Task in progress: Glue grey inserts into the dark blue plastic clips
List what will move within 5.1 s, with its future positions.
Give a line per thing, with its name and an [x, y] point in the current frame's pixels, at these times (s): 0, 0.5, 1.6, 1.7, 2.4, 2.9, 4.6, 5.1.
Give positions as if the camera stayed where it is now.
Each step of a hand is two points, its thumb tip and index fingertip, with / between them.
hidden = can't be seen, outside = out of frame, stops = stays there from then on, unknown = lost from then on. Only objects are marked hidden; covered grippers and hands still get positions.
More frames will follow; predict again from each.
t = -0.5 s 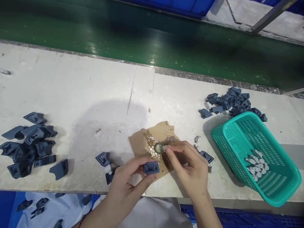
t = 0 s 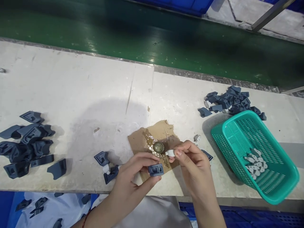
dark blue plastic clip: [156, 170] [150, 166] [147, 166] [147, 166] [151, 174] [149, 176] [99, 155] [99, 155]
grey insert: [170, 153] [169, 159] [161, 165] [160, 164] [163, 171] [160, 174] [110, 153] [110, 153]
dark blue plastic clip: hidden hidden hidden hidden hidden hidden [24, 133] [30, 118]
left hand: [158, 174]/[159, 167] [155, 170]/[155, 161] [151, 168]/[148, 169] [150, 168]/[149, 169] [154, 178]/[159, 169] [151, 177]/[157, 177] [42, 130]/[31, 121] [46, 117]/[44, 116]
right hand: [174, 149]/[175, 154] [174, 156]/[174, 157] [163, 158]/[167, 169] [160, 159]/[166, 170] [165, 164]/[171, 175] [162, 168]/[165, 185] unknown

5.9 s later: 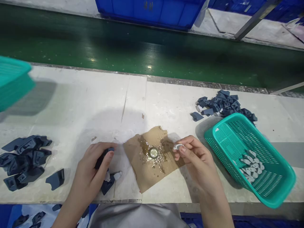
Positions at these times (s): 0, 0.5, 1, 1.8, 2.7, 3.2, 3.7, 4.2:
dark blue plastic clip: [105, 156] [107, 160] [127, 162] [142, 166] [141, 167] [143, 165] [133, 98] [133, 98]
grey insert: [179, 147] [159, 154] [157, 153] [155, 160] [152, 165] [153, 164] [139, 96] [139, 96]
left hand: [111, 150]/[115, 148] [109, 157]/[116, 156] [127, 162]/[133, 158] [143, 169]/[147, 161] [142, 172]/[151, 164] [145, 171]/[156, 165] [118, 135]/[122, 112] [118, 193]/[125, 176]
right hand: [179, 145]/[178, 146] [162, 158]/[158, 157] [161, 158]/[156, 157] [154, 160]/[156, 160] [153, 167]/[150, 167] [153, 168]/[155, 177] [159, 126]/[151, 124] [163, 124]/[157, 114]

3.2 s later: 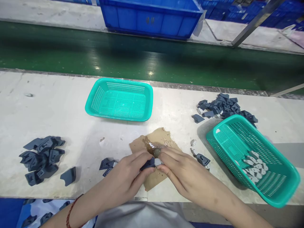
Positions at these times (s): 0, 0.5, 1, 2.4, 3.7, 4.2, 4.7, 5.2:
dark blue plastic clip: [149, 164] [138, 102] stops
grey insert: [158, 163] [144, 100] stops
dark blue plastic clip: [68, 176] [68, 176] [68, 176] [68, 176] [68, 176] [68, 176] [114, 157] [133, 150]
grey insert: hidden hidden hidden hidden hidden [184, 144] [162, 149] [147, 154]
bunch of blue clips with grey inserts: [107, 172] [107, 172] [115, 184] [136, 111] stops
glue-stained cardboard piece: [155, 155] [155, 155] [155, 155] [162, 159] [147, 160] [143, 157] stops
small round glue cap: [157, 152] [157, 152] [157, 152] [160, 153] [145, 157] stops
left hand: [151, 167]/[160, 163] [127, 134]/[130, 114] [125, 191]/[131, 175] [145, 162]/[151, 147] [135, 197]/[136, 149] [72, 178]/[73, 170] [112, 155]/[116, 151] [137, 155]/[136, 146]
right hand: [158, 164]/[160, 173] [163, 126]/[156, 125] [166, 125]/[161, 116] unknown

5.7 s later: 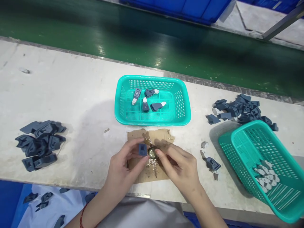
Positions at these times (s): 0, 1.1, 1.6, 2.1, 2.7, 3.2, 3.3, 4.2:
dark blue plastic clip: [143, 149] [141, 156] [137, 155] [138, 150] [141, 153] [145, 153] [144, 153] [147, 158]
left hand: [147, 155]/[145, 141] [146, 159]/[146, 153] [145, 157]/[145, 149] [141, 151]/[140, 145] [141, 158]/[147, 150] [141, 158]/[150, 153] [142, 158]/[150, 152] [154, 161]/[153, 167]
right hand: [158, 150]/[166, 164] [157, 147]/[163, 161] [160, 143]/[165, 155] [159, 142]/[163, 152] [157, 141]/[163, 155] [153, 143]/[159, 157] [153, 143]/[158, 157] [161, 147]/[160, 165]

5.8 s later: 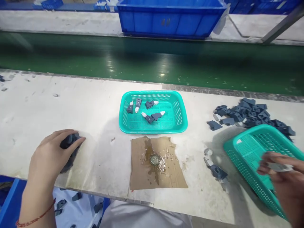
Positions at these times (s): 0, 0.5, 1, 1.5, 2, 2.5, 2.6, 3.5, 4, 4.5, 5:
dark blue plastic clip: [70, 139] [77, 135] [71, 138] [132, 155] [137, 158] [140, 161] [141, 162] [146, 164] [148, 167] [148, 165] [149, 173]
grey insert: hidden [188, 153] [175, 154] [170, 156] [165, 157] [157, 161] [156, 161] [168, 161] [160, 171] [158, 166] [159, 169]
dark blue plastic clip: hidden [87, 131] [93, 132] stops
left hand: [81, 136]/[77, 134] [88, 134]/[85, 128] [81, 136]/[88, 133] [134, 160]/[137, 143] [139, 159]/[141, 152] [139, 161]/[140, 156] [140, 162]/[142, 156] [147, 164]/[148, 155] [152, 164]/[150, 162] [150, 163]/[150, 158] [156, 174]/[153, 183]

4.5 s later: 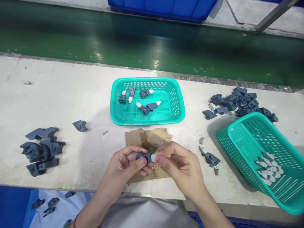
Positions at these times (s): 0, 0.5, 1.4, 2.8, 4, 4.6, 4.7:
dark blue plastic clip: [144, 158] [146, 165] [155, 164] [160, 166] [128, 111] stops
grey insert: [154, 158] [156, 161] [163, 160] [169, 161] [133, 118] stops
dark blue plastic clip: [80, 125] [80, 125] [80, 125] [80, 125] [80, 125] [101, 132] hidden
grey insert: hidden hidden hidden hidden [199, 140] [165, 142] [166, 140]
left hand: [148, 156]/[147, 150] [154, 167]/[151, 176] [171, 166]/[166, 177] [171, 168]/[168, 169] [78, 130]/[71, 118] [98, 133]/[99, 124] unknown
right hand: [154, 157]/[159, 162] [158, 157]/[161, 171] [168, 157]/[167, 172] [186, 151]/[181, 171] [200, 141]/[198, 135] [167, 139]/[166, 138] [166, 140]/[166, 137]

